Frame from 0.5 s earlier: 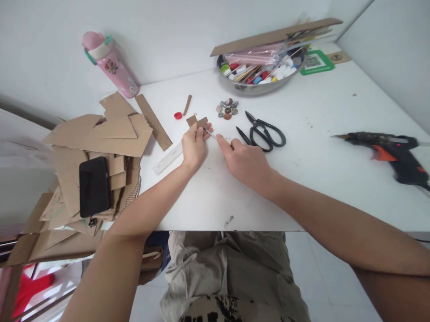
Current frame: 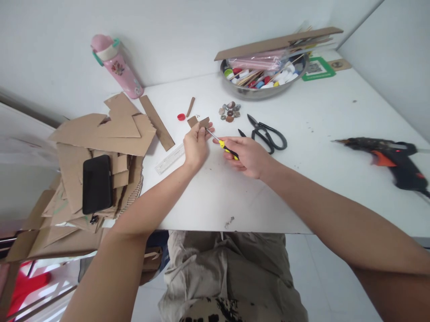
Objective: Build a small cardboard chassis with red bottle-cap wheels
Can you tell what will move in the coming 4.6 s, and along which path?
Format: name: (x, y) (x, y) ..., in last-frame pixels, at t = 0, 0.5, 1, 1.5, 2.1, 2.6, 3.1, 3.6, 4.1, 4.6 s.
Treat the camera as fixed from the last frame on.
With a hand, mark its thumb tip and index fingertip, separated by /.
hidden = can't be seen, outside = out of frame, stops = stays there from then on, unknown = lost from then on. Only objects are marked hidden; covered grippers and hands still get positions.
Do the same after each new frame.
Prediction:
yellow and black screwdriver: (223, 146) (220, 145) (218, 137) (218, 141) (218, 138) (221, 138) (221, 151) (236, 132) (242, 131) (227, 140)
small folded cardboard chassis: (199, 123) (201, 123) (211, 128) (213, 131) (209, 126) (209, 128) (189, 118) (211, 140) (223, 135) (204, 121)
left hand: (203, 125)/(209, 122) (202, 125)/(208, 122) (215, 132)/(224, 130) (215, 133)/(225, 133) (214, 131)/(225, 128) (215, 133)/(228, 131) (188, 111)/(196, 115) (210, 125)/(215, 132) (230, 135)/(238, 135) (202, 118)/(211, 120)
right hand: (219, 141)/(206, 144) (216, 142)/(204, 143) (214, 137)/(214, 144) (215, 144)/(215, 144) (212, 137)/(215, 147) (215, 141)/(213, 145) (215, 150)/(225, 157) (216, 140)/(223, 138) (225, 138)/(226, 136) (221, 142)/(215, 141)

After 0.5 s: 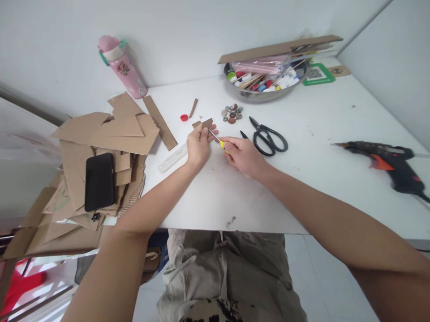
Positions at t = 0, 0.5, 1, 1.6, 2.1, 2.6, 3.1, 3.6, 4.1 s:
yellow and black screwdriver: (222, 145) (221, 138) (221, 141) (222, 138) (224, 139) (224, 151) (240, 132) (245, 132) (230, 140)
small folded cardboard chassis: (203, 124) (213, 129) (215, 132) (211, 127) (212, 129) (191, 119) (214, 141) (225, 136) (206, 122)
left hand: (204, 126)/(210, 124) (217, 133)/(226, 131) (217, 134)/(227, 134) (216, 132)/(228, 130) (218, 133)/(230, 132) (191, 112)/(199, 116) (212, 126)/(218, 133) (232, 136)/(239, 136) (205, 118)/(213, 121)
right hand: (218, 143)/(206, 144) (216, 138)/(216, 145) (217, 145)/(216, 145) (214, 138)/(217, 148) (217, 142)/(215, 145) (217, 150)/(227, 158) (219, 140)/(225, 139) (227, 138)/(228, 137) (224, 143)/(217, 141)

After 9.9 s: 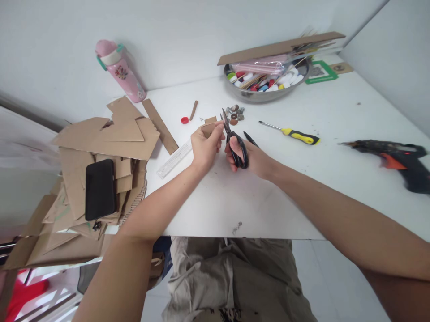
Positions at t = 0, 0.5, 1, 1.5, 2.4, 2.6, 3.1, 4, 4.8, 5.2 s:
small folded cardboard chassis: (210, 125) (209, 125) (209, 124) (217, 127) (211, 128) (210, 129) (211, 130) (213, 129) (225, 133) (226, 135)
black scissors: (232, 142) (232, 142) (267, 130) (272, 133) stops
thin wooden stick: (213, 124) (212, 124) (213, 124) (219, 128) (228, 136) (228, 135) (229, 137) (219, 129) (227, 128) (228, 132)
left hand: (225, 119)/(215, 139) (225, 120)/(219, 136) (222, 122)/(219, 125) (234, 123)/(230, 128) (220, 118)/(229, 120) (215, 120)/(228, 119) (223, 129)/(232, 119) (227, 137)/(242, 123) (216, 124)/(223, 115) (215, 127)/(221, 115)
right hand: (228, 129)/(226, 151) (213, 136)/(229, 153) (244, 138)/(271, 140) (214, 142)/(231, 138) (229, 140)/(233, 147) (229, 139)/(231, 147) (229, 141)/(228, 146) (226, 140)/(236, 146) (227, 133)/(239, 147) (230, 133)/(242, 148)

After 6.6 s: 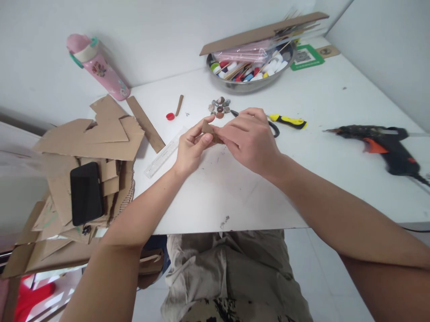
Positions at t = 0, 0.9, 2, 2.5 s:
left hand: (208, 134)/(215, 117) (210, 136)/(220, 124) (217, 141)/(212, 127) (220, 145)/(215, 128)

